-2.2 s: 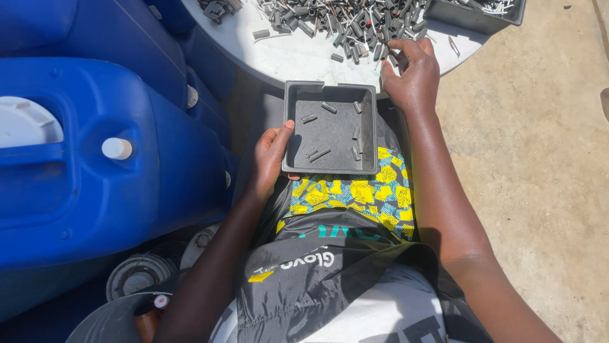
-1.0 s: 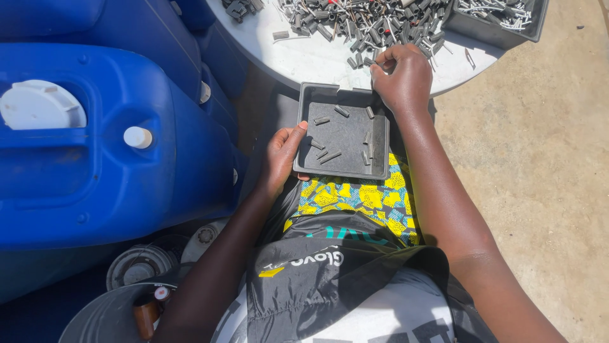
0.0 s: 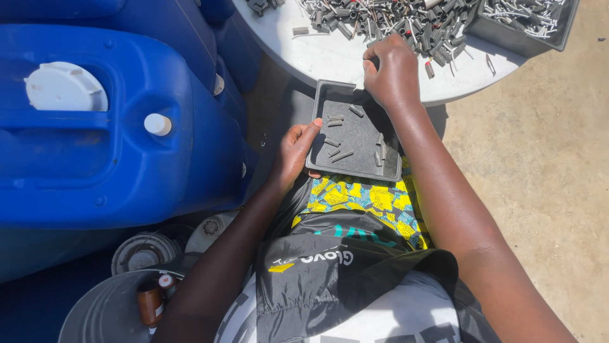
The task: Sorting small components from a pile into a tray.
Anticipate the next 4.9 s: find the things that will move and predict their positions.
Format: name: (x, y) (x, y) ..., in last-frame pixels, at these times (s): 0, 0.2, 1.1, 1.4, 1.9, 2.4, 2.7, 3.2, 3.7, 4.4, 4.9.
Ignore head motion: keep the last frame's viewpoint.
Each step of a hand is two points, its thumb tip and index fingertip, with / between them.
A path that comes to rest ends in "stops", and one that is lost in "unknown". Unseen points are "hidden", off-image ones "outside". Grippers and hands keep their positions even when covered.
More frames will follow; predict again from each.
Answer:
small grey tube: (373, 44) (371, 76) hidden hidden hidden hidden hidden hidden hidden hidden hidden
small grey tubes: hidden hidden (426, 39) (422, 39) (422, 42) (392, 114) hidden hidden hidden hidden hidden
small grey tube: hidden hidden hidden hidden hidden hidden hidden hidden hidden (399, 40) (420, 40)
bunch of grey tubes and white pins: hidden hidden hidden hidden hidden hidden hidden (404, 26) (382, 38) (382, 45) (387, 52)
left hand: (318, 123)/(312, 143) (320, 123)/(313, 143) (319, 123)/(315, 140) (319, 123)/(314, 141) (321, 127)/(314, 144) (353, 89)/(348, 65) (414, 47)/(410, 14) (413, 34)/(408, 19) (396, 45)/(385, 31) (387, 64)/(384, 41) (381, 65)/(384, 49)
right hand: (367, 63)/(366, 58) (362, 77)/(361, 70) (423, 45)/(426, 37) (420, 44)/(424, 36) (419, 47)/(425, 38) (386, 123)/(383, 99) (417, 89)/(416, 82) (440, 48)/(438, 33) (415, 55)/(429, 39) (399, 48)/(398, 31) (419, 48)/(425, 40)

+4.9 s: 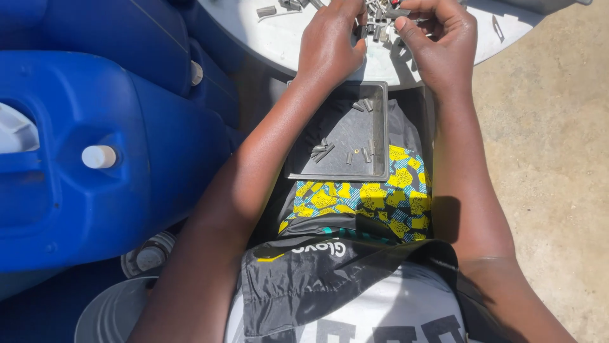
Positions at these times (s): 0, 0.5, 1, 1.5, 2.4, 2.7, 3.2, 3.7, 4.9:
small grey tube: (397, 13) (352, 132) hidden hidden hidden hidden hidden hidden hidden
bunch of grey tubes and white pins: (362, 29) (347, 82) (331, 135) (330, 147) (406, 41) (400, 43) (389, 47) (377, 51) hidden
small grey tube with white pin: hidden hidden hidden hidden (460, 23) (462, 25) (481, 27) (420, 81) hidden
left hand: (356, 44)/(357, 26) (349, 46)/(334, 59) (332, 143)/(332, 131) (336, 152)/(332, 148) (403, 60)/(411, 32) (427, 51)/(432, 42) (430, 48)/(422, 49) (386, 49)/(389, 46) (392, 39)/(384, 35)
right hand: (396, 22)/(402, 13) (368, 140)/(365, 136) (353, 156)/(355, 150) (377, 13)/outside (455, 34)/(462, 17) (456, 35)/(461, 17) (472, 31)/(487, 23) (417, 80)/(414, 70) (424, 36)/(431, 4)

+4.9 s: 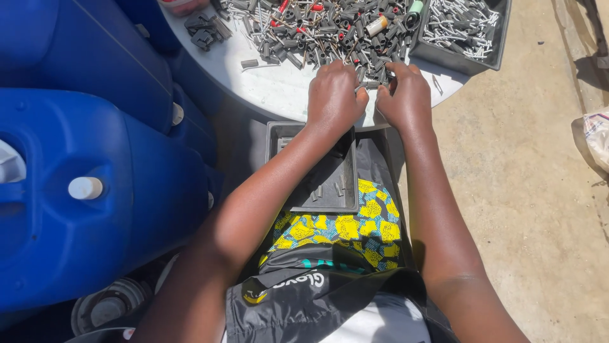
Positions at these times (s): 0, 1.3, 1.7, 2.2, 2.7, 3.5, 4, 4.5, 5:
bunch of grey tubes and white pins: hidden hidden (349, 82) (309, 175) (308, 178) (341, 97) (340, 100) (336, 100) (323, 122)
left hand: (359, 91)/(352, 88) (363, 76)/(358, 75) (354, 82)/(349, 79) (306, 177)/(305, 168) (314, 180)/(312, 172) (346, 113)/(344, 89) (336, 108)/(341, 96) (343, 108)/(342, 96) (333, 127)/(328, 117)
right hand: (384, 90)/(387, 67) (363, 123)/(362, 121) (359, 127)/(358, 126) (393, 93)/(392, 81) (383, 86)/(382, 80) (381, 95)/(378, 82) (374, 88)/(380, 70) (373, 84)/(373, 67) (378, 82)/(380, 78)

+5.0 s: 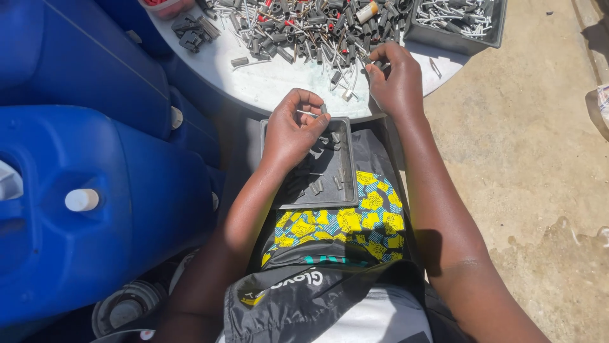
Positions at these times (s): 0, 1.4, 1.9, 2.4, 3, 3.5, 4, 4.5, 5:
bunch of grey tubes and white pins: (315, 112) (336, 74) (330, 80) (306, 162) (303, 170) (304, 169) (303, 172) (307, 170) (303, 151)
bunch of small grey tubes: (379, 66) (407, 48) (390, 46) (395, 52) (385, 56) (373, 54) (383, 55) (387, 54) (356, 112)
left hand: (325, 116)/(320, 107) (334, 84)/(334, 74) (333, 87)/(338, 69) (303, 166)/(314, 151) (302, 173)/(311, 163) (302, 171)/(310, 162) (302, 174)/(310, 164) (309, 169)/(317, 160) (297, 133)/(310, 131)
right hand: (371, 67)/(373, 62) (406, 51)/(401, 36) (388, 52)/(395, 43) (386, 56)/(397, 47) (381, 62)/(380, 49) (364, 59)/(364, 44) (377, 61)/(378, 52) (381, 59)/(381, 48) (345, 117)/(343, 97)

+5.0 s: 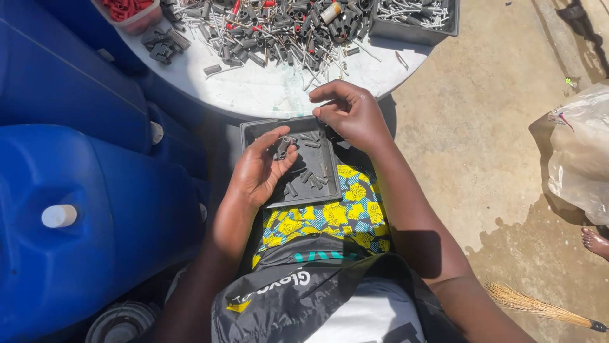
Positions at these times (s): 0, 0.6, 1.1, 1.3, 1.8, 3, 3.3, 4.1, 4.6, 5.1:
cluster of dark grey sleeves: hidden hidden hidden hidden (354, 33) (353, 69) (345, 85) (305, 112) (302, 123) (297, 131)
dark grey outer sleeve: hidden hidden hidden hidden hidden hidden hidden hidden (306, 108) (316, 98)
left hand: (274, 133)/(288, 130) (300, 152)/(300, 145) (307, 110)/(306, 101) (318, 71)/(317, 53) (313, 48)/(315, 42) (298, 98)/(310, 80) (305, 102)/(318, 83) (299, 109)/(312, 96) (294, 107)/(310, 94) (303, 113)/(308, 97)
right hand: (318, 112)/(314, 94) (372, 67)/(364, 52) (354, 56)/(356, 52) (355, 58)/(354, 54) (344, 37)/(348, 12) (358, 71)/(357, 59) (353, 88)/(349, 75) (310, 115)/(302, 94) (310, 104)/(312, 90) (322, 104)/(328, 88)

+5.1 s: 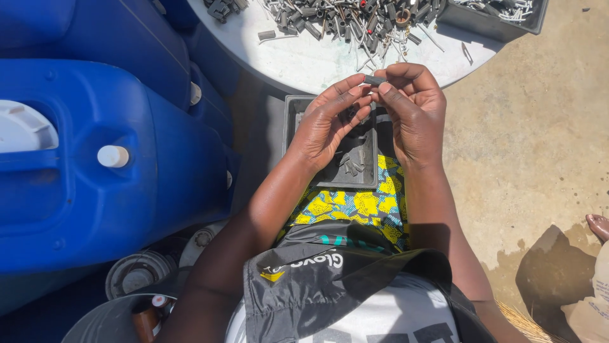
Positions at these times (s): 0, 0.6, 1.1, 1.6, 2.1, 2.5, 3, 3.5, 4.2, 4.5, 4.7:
cluster of dark grey sleeves: (346, 112) (332, 102) hidden hidden hidden hidden hidden hidden (335, 118) (333, 123) (331, 127)
dark grey outer sleeve: (375, 81) (372, 84) (366, 88) (371, 89) (370, 93) (372, 90) (365, 98) (403, 85) (348, 128) hidden hidden
small red tube: hidden hidden hidden hidden hidden hidden hidden (358, 93) (339, 84) (349, 92) (342, 92)
left hand: (357, 94)/(364, 78) (361, 92)/(359, 81) (357, 95)/(361, 84) (363, 97)/(365, 89) (363, 99)/(364, 96) (359, 96)/(359, 95) (357, 101)/(358, 104) (348, 100)/(348, 100) (332, 97)/(347, 86) (337, 102)/(343, 93) (333, 101)/(340, 99)
right hand: (381, 88)/(390, 72) (376, 85)/(389, 75) (367, 92)/(379, 88) (374, 91)/(384, 84) (375, 92)/(381, 84) (384, 85)/(391, 78) (376, 92)/(383, 79) (413, 82)/(416, 72) (356, 120)/(350, 104) (337, 126)/(343, 104) (340, 131)/(344, 122)

